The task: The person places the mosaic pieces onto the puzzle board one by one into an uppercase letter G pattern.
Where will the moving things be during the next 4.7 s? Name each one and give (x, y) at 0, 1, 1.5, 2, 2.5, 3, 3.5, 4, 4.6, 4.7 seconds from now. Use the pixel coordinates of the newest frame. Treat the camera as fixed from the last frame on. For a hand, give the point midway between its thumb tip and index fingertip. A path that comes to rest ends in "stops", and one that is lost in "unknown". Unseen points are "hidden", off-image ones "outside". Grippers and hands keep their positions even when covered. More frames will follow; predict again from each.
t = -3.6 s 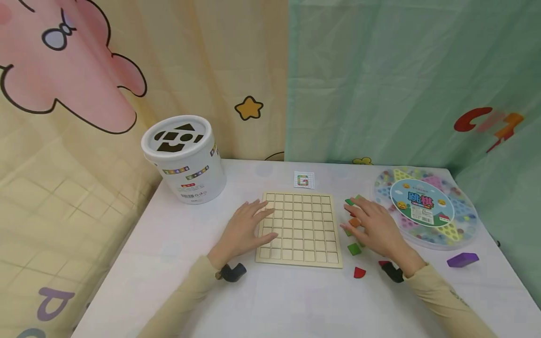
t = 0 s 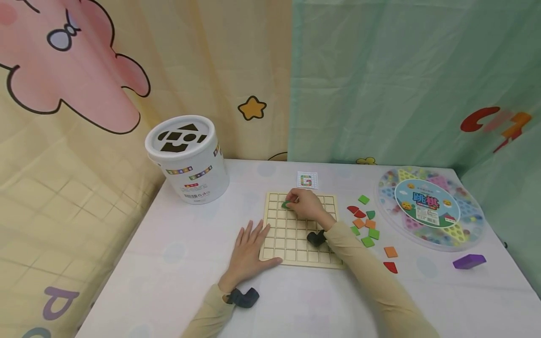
light green square tile: (363, 200) (363, 200) (363, 200) (363, 200) (363, 200) (363, 200) (363, 199) (361, 200) (345, 201) (338, 201)
right hand: (285, 204) (280, 204) (281, 205) (283, 206) (318, 204) (358, 203) (365, 202) (362, 203) (346, 202) (339, 202)

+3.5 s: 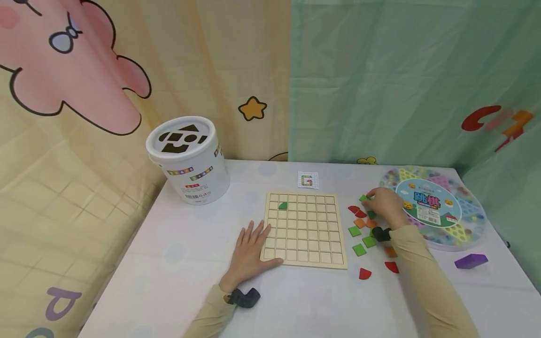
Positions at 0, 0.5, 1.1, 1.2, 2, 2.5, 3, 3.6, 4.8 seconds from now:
light green square tile: (363, 199) (361, 200) (346, 201) (339, 201) (296, 205) stops
right hand: (366, 202) (363, 203) (347, 202) (339, 202) (296, 204) (292, 204) (292, 204) (293, 204) (320, 207)

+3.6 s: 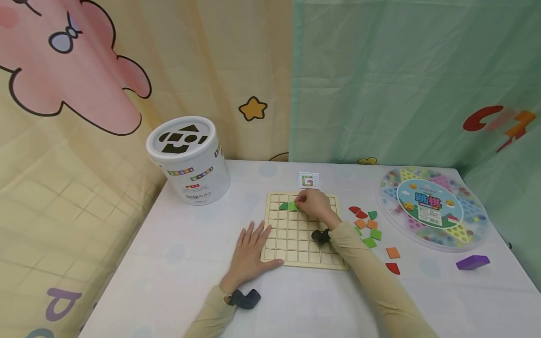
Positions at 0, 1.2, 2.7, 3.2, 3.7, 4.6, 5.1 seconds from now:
orange square tile: (361, 224) hidden (359, 224) (360, 222) (359, 222) (330, 211) (307, 208)
right hand: (293, 204) (321, 208) (361, 225) (360, 224) (360, 224) (328, 213) (303, 206)

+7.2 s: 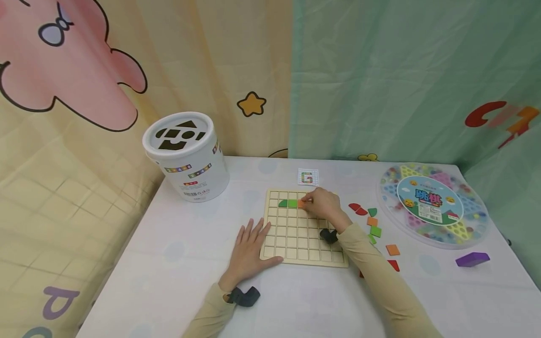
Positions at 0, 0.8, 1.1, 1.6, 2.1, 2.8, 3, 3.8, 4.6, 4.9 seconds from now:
dark green quarter-circle tile: (373, 211) (373, 211) (373, 211) (372, 211) (371, 210) (370, 209) (370, 209) (361, 202) (311, 205) (312, 204)
right hand: (301, 203) (344, 198) (369, 202) (373, 212) (372, 213) (370, 213) (370, 212) (359, 205) (310, 205) (310, 204)

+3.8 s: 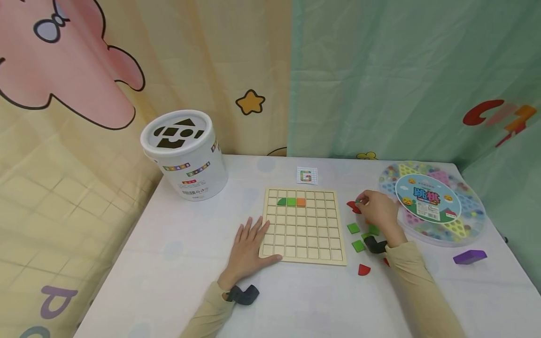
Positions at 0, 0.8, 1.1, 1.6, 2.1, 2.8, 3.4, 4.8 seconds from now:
dark green quarter-circle tile: (359, 201) (310, 203) stops
light green square tile: (353, 228) (353, 228) (353, 228) (353, 228) (353, 228) (353, 228) (355, 228) (294, 215)
right hand: (358, 204) (309, 204) (309, 203) (309, 203) (315, 206) (358, 225) (354, 231) (294, 215)

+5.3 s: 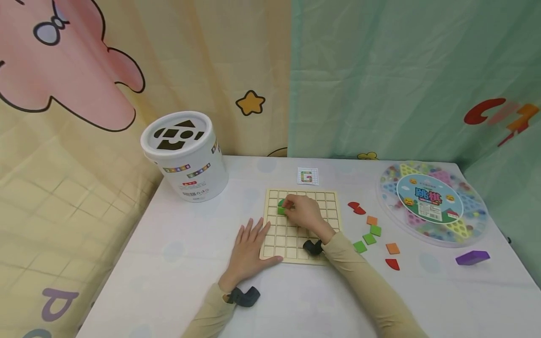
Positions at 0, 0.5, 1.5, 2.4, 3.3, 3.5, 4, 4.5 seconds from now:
orange square tile: (372, 221) (372, 221) (372, 221) (372, 221) (369, 220) (367, 220) (337, 221) (304, 223)
right hand: (282, 210) (282, 210) (296, 216) (370, 220) (365, 224) (363, 225) (334, 224) (300, 224)

